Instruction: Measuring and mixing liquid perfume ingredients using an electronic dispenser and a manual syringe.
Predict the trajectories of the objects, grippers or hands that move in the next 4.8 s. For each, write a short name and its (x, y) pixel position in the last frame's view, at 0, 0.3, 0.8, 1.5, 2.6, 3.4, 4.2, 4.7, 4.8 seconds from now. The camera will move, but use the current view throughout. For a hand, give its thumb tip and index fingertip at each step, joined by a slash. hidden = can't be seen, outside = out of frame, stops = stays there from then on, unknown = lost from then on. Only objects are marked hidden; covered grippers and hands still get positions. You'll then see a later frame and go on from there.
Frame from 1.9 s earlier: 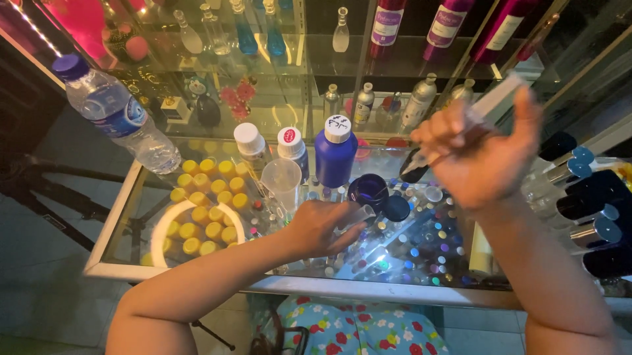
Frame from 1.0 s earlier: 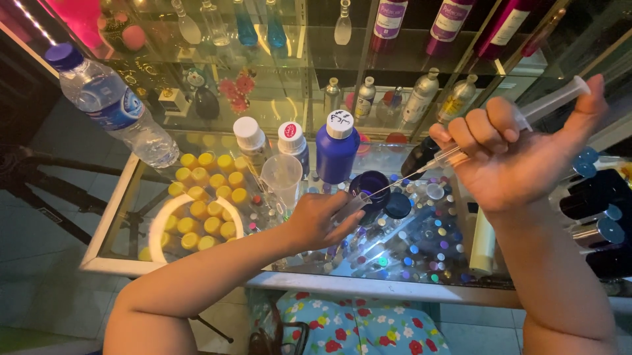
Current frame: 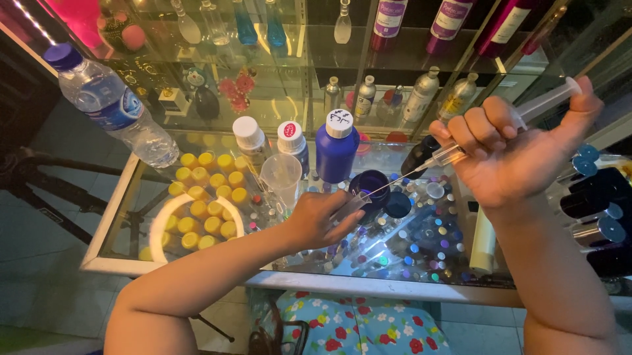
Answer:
right hand: (583, 92)/(513, 140) (582, 92)/(513, 139) (580, 93)/(512, 138) (574, 92)/(511, 139) (572, 92)/(510, 139) stops

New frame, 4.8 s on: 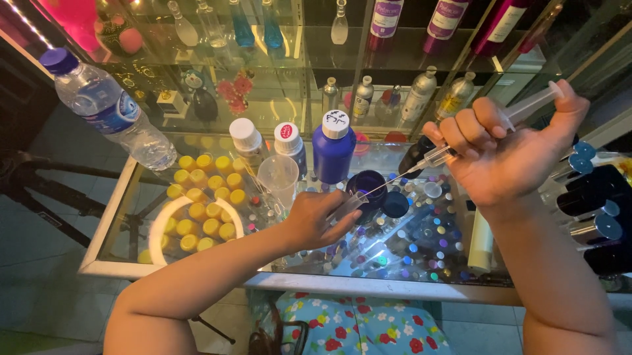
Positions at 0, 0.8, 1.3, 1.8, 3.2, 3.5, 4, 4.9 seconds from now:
right hand: (561, 91)/(503, 139) (561, 92)/(503, 140) (558, 93)/(501, 141) (556, 93)/(501, 142) (549, 92)/(499, 141) stops

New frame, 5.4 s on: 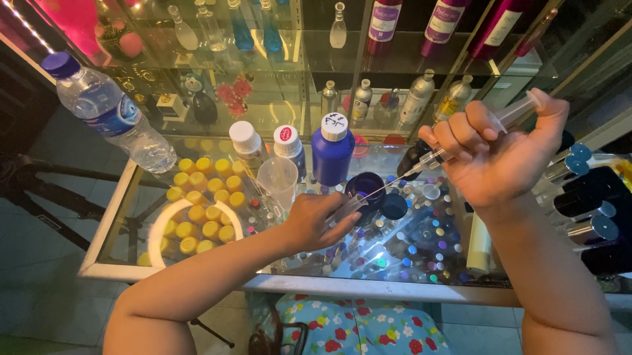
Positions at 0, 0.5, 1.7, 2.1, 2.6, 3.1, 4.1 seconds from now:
right hand: (541, 95)/(496, 141) (536, 95)/(496, 141) (533, 98)/(495, 142) stops

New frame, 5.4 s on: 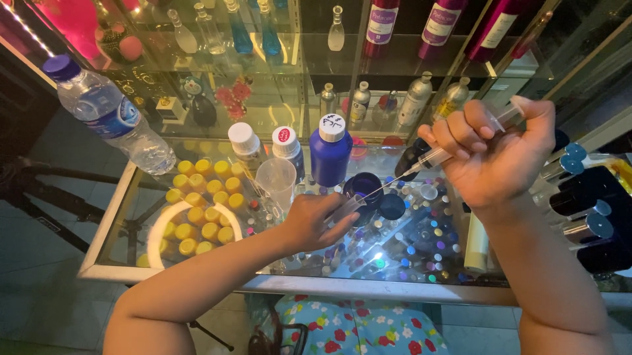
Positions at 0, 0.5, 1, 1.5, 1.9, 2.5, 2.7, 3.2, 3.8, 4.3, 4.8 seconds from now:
clear plastic syringe with needle: (467, 136) (466, 136) (468, 136) (483, 133) (541, 157) (389, 255) (386, 253) (422, 191) (420, 172) stops
narrow clear graduated cylinder: (341, 211) (342, 211) (341, 211) (341, 212) (341, 223) (348, 250) (344, 246) (384, 170) (387, 152) (382, 156) (380, 158)
translucent plastic measuring cup: (276, 182) (276, 182) (276, 182) (276, 182) (276, 182) (276, 182) (276, 182) (276, 182) (287, 179) (318, 188) (322, 187)
left hand: (356, 217)/(343, 213) (355, 218)/(343, 212) (355, 218)/(342, 213) (355, 218)/(342, 213) (354, 228)/(334, 226) (347, 264)/(346, 240) (338, 271)/(338, 231) (296, 172)/(253, 146) (311, 194)/(275, 171) (340, 206)/(325, 167) (342, 206)/(328, 166)
right hand: (520, 98)/(494, 140) (516, 100)/(492, 141) (518, 99)/(494, 140) (541, 94)/(515, 136) (565, 147)/(548, 180) (366, 264)/(356, 247) (364, 256)/(354, 238) (397, 195)/(401, 169) (398, 172)/(408, 152) (400, 169)/(409, 154) (402, 166)/(410, 153)

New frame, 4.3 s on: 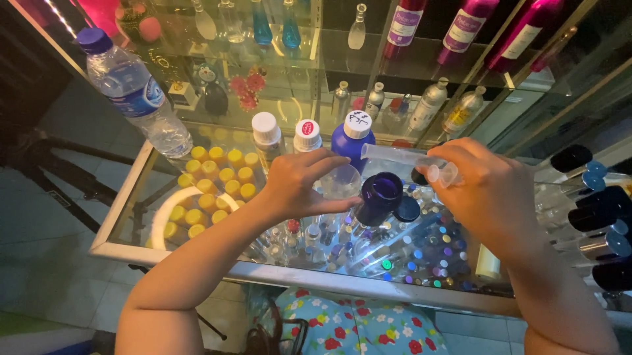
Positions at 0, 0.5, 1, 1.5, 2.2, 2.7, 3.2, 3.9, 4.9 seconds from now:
clear plastic syringe with needle: (440, 174) (441, 177) (443, 176) (444, 177) (446, 178) (447, 180) (446, 181) (447, 181) (451, 181)
right hand: (422, 172)/(433, 158) (424, 169)/(435, 156) (426, 161)/(437, 156) (428, 156)/(438, 156) (437, 155)/(440, 155) (435, 154)/(441, 156) (435, 153)/(441, 156) (437, 151)/(440, 156) (440, 144)/(447, 144)

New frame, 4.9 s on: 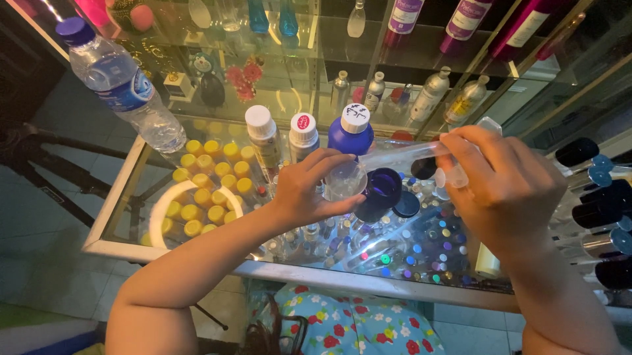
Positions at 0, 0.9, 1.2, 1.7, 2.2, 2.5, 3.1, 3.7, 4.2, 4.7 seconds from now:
clear plastic syringe with needle: (452, 177) (429, 177) stops
narrow clear graduated cylinder: (415, 153) (405, 155) stops
right hand: (441, 139)/(448, 139) (433, 141)/(425, 141) (428, 147)/(420, 141) (435, 142)/(423, 140) (432, 138)/(421, 139) stops

